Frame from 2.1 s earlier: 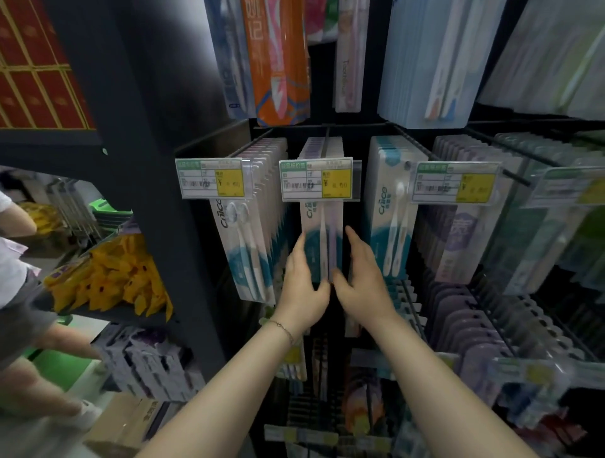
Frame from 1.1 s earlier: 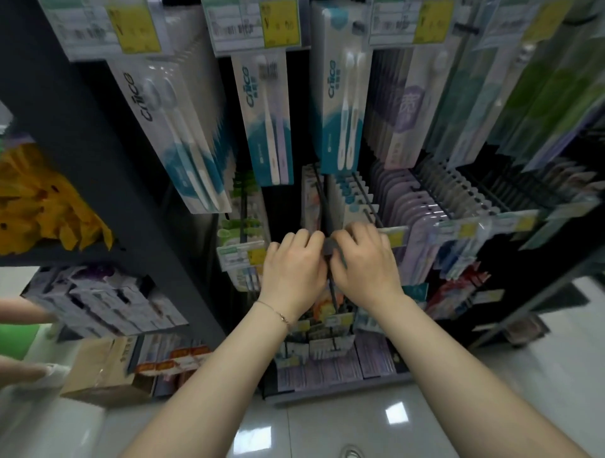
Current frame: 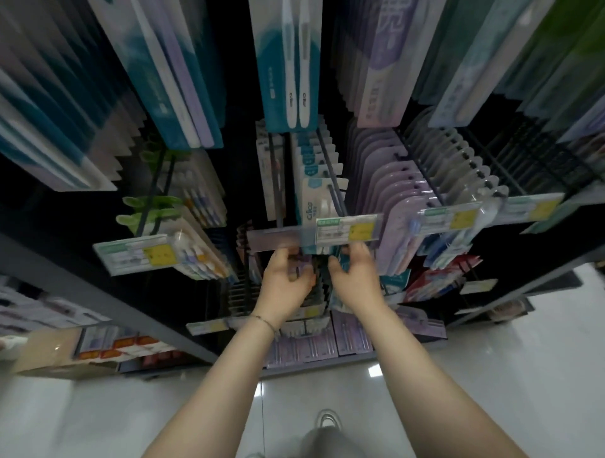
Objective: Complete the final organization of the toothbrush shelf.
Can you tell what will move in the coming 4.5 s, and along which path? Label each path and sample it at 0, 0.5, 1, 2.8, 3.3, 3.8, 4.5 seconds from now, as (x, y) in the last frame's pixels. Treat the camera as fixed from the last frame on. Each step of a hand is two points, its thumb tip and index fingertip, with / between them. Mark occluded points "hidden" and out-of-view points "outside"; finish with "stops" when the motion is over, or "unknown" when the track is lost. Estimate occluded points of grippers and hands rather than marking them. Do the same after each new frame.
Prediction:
toothbrush packs with green hangers: (184, 241) (184, 241) (184, 241) (171, 231) (179, 218) (185, 206) (185, 206)
left hand: (305, 266)/(306, 245) (324, 234)/(312, 194) (311, 257)/(293, 236) (157, 233)/(117, 192) unknown
right hand: (334, 258)/(337, 235) (322, 240)/(329, 217) (324, 227)/(351, 197) (161, 250)/(191, 203) unknown

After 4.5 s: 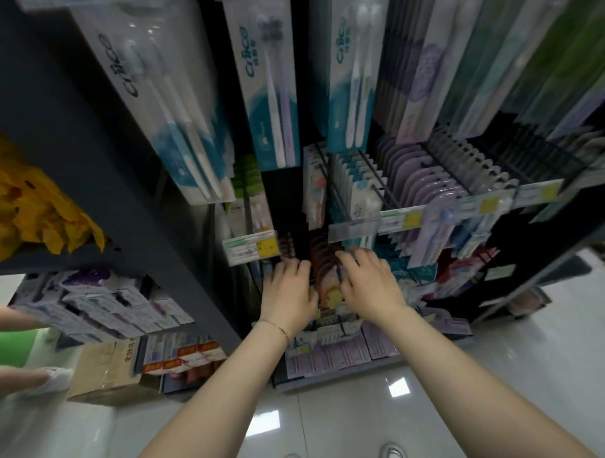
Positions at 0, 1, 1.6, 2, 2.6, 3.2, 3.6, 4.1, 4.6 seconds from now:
white and blue toothbrush packs: (484, 210) (484, 210) (485, 217) (503, 205) (488, 211) stops
left hand: (311, 287)/(308, 266) (449, 262)/(439, 251) (506, 246)/(484, 212) (531, 218)/(519, 194) (495, 235)/(472, 213) (558, 236)/(541, 230) (586, 223)/(566, 216) (603, 213)/(593, 170) outside/(604, 153)
right hand: (347, 283)/(341, 257) (480, 268)/(474, 240) (513, 241)/(513, 220) (531, 219)/(482, 182) (524, 229)/(521, 197) (585, 244)/(582, 226) (600, 241)/(594, 222) (601, 211)/(597, 181) (598, 198)/(578, 183)

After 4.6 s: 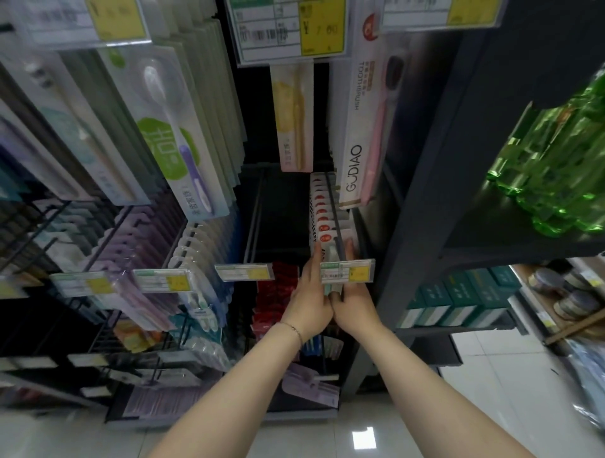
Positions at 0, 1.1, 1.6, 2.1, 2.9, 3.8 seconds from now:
left hand: (336, 290)/(320, 239) (264, 307)/(266, 292) (179, 330)/(181, 318) (86, 347)/(97, 333) (118, 327)/(105, 275) (114, 319)/(102, 268)
right hand: (337, 288)/(327, 266) (290, 311)/(289, 291) (210, 335)/(216, 315) (126, 352)/(138, 333) (114, 334)/(126, 280) (128, 322)/(139, 282)

